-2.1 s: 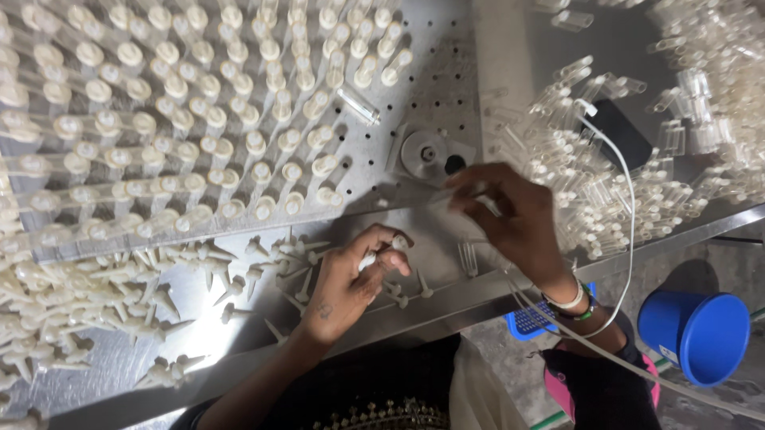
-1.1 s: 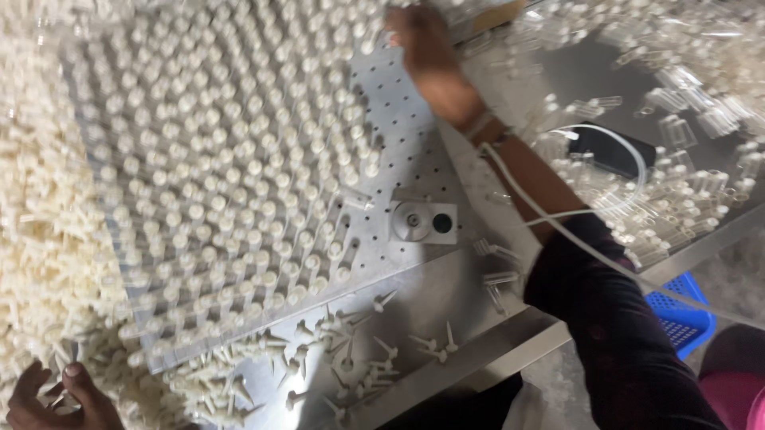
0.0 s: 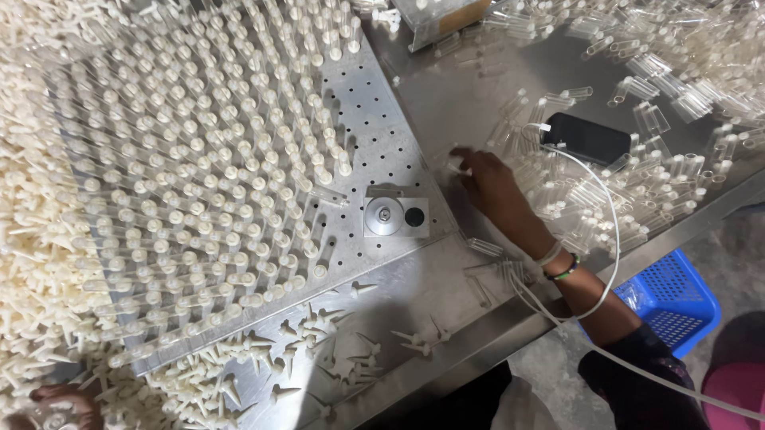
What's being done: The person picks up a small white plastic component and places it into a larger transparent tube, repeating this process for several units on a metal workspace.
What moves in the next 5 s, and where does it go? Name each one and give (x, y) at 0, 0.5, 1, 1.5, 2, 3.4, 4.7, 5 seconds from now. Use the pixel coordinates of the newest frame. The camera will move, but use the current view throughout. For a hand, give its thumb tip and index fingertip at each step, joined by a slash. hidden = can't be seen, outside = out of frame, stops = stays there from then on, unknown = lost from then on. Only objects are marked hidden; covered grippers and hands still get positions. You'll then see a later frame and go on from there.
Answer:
clear plastic tube: hidden (423, 218) (419, 231) (388, 288) (353, 83) hidden hidden hidden
white plastic spike: hidden hidden (375, 305) (378, 296) (345, 89) hidden hidden hidden
bunch of white plastic spikes: (163, 365) (265, 379) (368, 346) (370, 332) (380, 331) (370, 317) (383, 349) (396, 333)
right hand: (456, 180)/(452, 157) (422, 227)/(415, 212) (414, 244)/(411, 227) (389, 290)/(383, 279) (355, 86)/(352, 80) (427, 239)/(414, 218) unknown

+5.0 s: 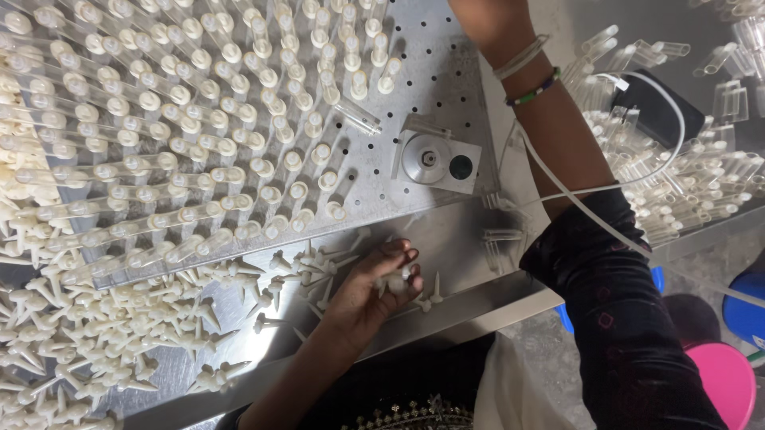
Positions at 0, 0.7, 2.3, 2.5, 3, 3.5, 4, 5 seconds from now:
bunch of white plastic spikes: (396, 282) (395, 294) (399, 302) (400, 303) hidden hidden hidden hidden
clear plastic tube: hidden hidden (428, 253) (432, 258) (424, 268) hidden hidden hidden
bunch of clear plastic tubes: hidden hidden hidden hidden hidden hidden outside (514, 40)
left hand: (395, 256)/(403, 251) (404, 251)/(427, 272) (395, 262)/(429, 279) (400, 263)/(430, 283) (401, 276)/(421, 275) (2, 292)/outside (32, 207)/outside outside

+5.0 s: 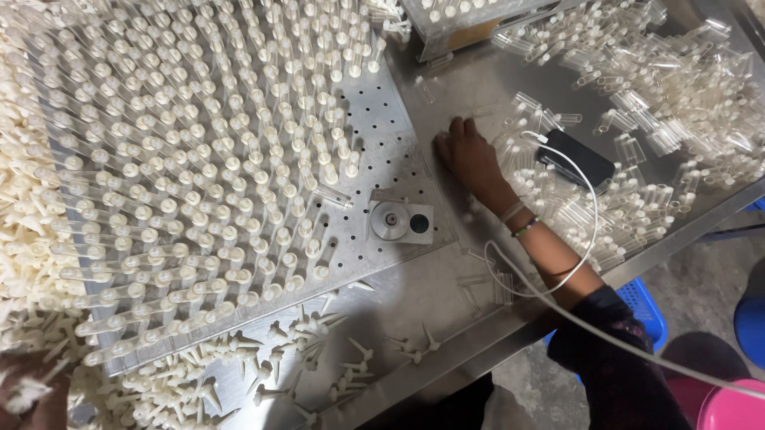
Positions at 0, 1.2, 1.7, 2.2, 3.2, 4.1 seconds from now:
bunch of white plastic spikes: (26, 391) (323, 363) (363, 346) (374, 349) (377, 326) (368, 326)
bunch of clear plastic tubes: (452, 134) (376, 185) (376, 185) (376, 185) (376, 185) hidden
clear plastic tube: hidden (432, 230) (425, 235) (390, 297) hidden hidden
left hand: (30, 342)/(19, 335) (298, 327)/(312, 324) (356, 313)/(374, 304) (365, 310)/(374, 314) (373, 303)/(387, 292) (376, 309)/(375, 291)
right hand: (439, 141)/(455, 132) (433, 238)/(430, 224) (424, 248)/(421, 231) (401, 297)/(389, 291) unknown

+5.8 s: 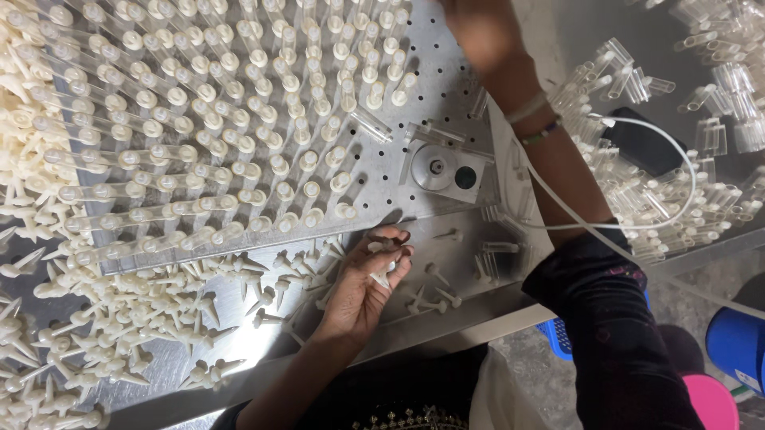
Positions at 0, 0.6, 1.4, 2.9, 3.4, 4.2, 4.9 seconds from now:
clear plastic tube: hidden (503, 127) (458, 209) outside hidden hidden hidden
white plastic spike: hidden hidden (412, 254) outside hidden hidden hidden
bunch of white plastic spikes: hidden hidden hidden (334, 277) (344, 287) (360, 306) (373, 294)
bunch of clear plastic tubes: hidden hidden hidden (577, 62) (511, 126) (444, 97) (459, 117)
left hand: (394, 252)/(394, 232) (385, 235)/(408, 239) (400, 281)/(428, 249) (333, 290)/(335, 265) (339, 263)/(354, 271) (362, 273)/(380, 264) (384, 273)/(391, 257)
right hand: (457, 4)/(454, 2) (490, 130)/(498, 109) (459, 213)/(457, 199) (560, 61)/(575, 41) (497, 137)/(498, 110) (447, 109)/(449, 91) (481, 166)/(476, 157)

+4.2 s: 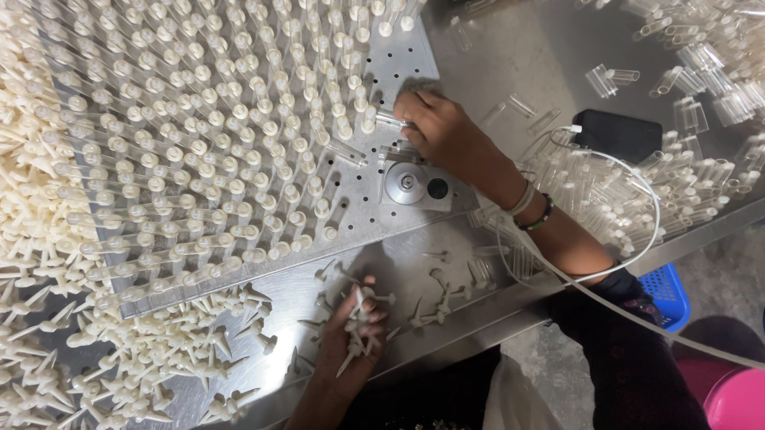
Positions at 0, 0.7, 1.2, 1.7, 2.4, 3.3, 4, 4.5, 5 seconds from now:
bunch of white plastic spikes: (357, 325) (365, 310) (376, 301) (380, 301) (382, 299) (369, 297) (372, 300) (368, 295) (385, 296)
bunch of clear plastic tubes: (392, 121) (402, 136) (402, 136) (402, 136) (402, 136) hidden hidden hidden hidden
clear plastic tube: hidden (442, 171) (441, 194) (405, 265) (365, 55) hidden hidden hidden hidden
clear plastic tube: hidden hidden hidden hidden hidden (440, 193) (414, 262) (434, 233) (396, 38)
white plastic spike: hidden hidden hidden hidden hidden (397, 276) (397, 275) (408, 244) (394, 46)
left hand: (356, 293)/(373, 282) (372, 289)/(380, 274) (392, 294)/(400, 277) (376, 307)/(384, 269) (395, 286)/(402, 275) (403, 284)/(398, 271) (384, 291)/(394, 277) (393, 287)/(401, 276) (393, 286)/(395, 269)
right hand: (405, 130)/(403, 113) (441, 176)/(434, 168) (445, 215)/(434, 189) (409, 265)/(400, 260) (388, 66)/(366, 40) (445, 213)/(435, 191) (418, 264)/(409, 255) (422, 231)/(415, 227) (396, 41)/(391, 31)

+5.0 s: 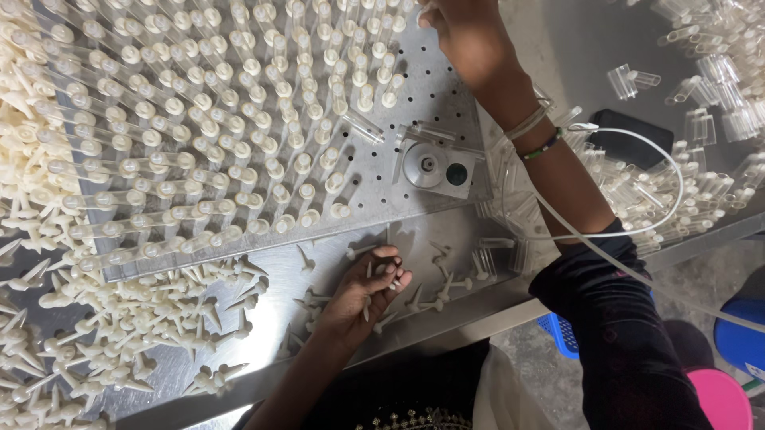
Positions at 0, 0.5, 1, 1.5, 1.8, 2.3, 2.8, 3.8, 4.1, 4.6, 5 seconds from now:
bunch of white plastic spikes: (380, 281) (377, 277) (369, 272) (370, 272) (366, 281) (356, 288) hidden hidden hidden hidden hidden
clear plastic tube: hidden (444, 127) (458, 178) (416, 250) (413, 254) (410, 236) (467, 17) (458, 8) stops
white plastic spike: hidden (383, 253) (395, 259) (400, 258) (396, 261) (390, 254) (458, 27) (446, 24) stops
bunch of white plastic spikes: hidden hidden hidden hidden hidden hidden (172, 315) (304, 302) (321, 294) (342, 302) (350, 308)
bunch of clear plastic tubes: hidden hidden hidden hidden hidden hidden hidden (493, 120) (503, 124) (483, 109) (452, 122)
left hand: (390, 271)/(392, 254) (385, 259)/(397, 244) (402, 268)/(393, 249) (395, 260)/(401, 262) (389, 272)/(395, 261) (377, 276)/(380, 265) (198, 306)/(154, 280) (279, 266)/(313, 271) (328, 269)/(339, 265) (337, 280)/(349, 274) (344, 268)/(367, 264)
right hand: (427, 15)/(424, 3) (455, 146)/(442, 114) (461, 191)/(457, 175) (430, 256)/(419, 249) (423, 251)/(415, 240) (416, 232)/(412, 228) (482, 24)/(471, 11) (485, 138)/(505, 101) (485, 142)/(507, 106) (475, 136)/(482, 89) (453, 137)/(455, 103)

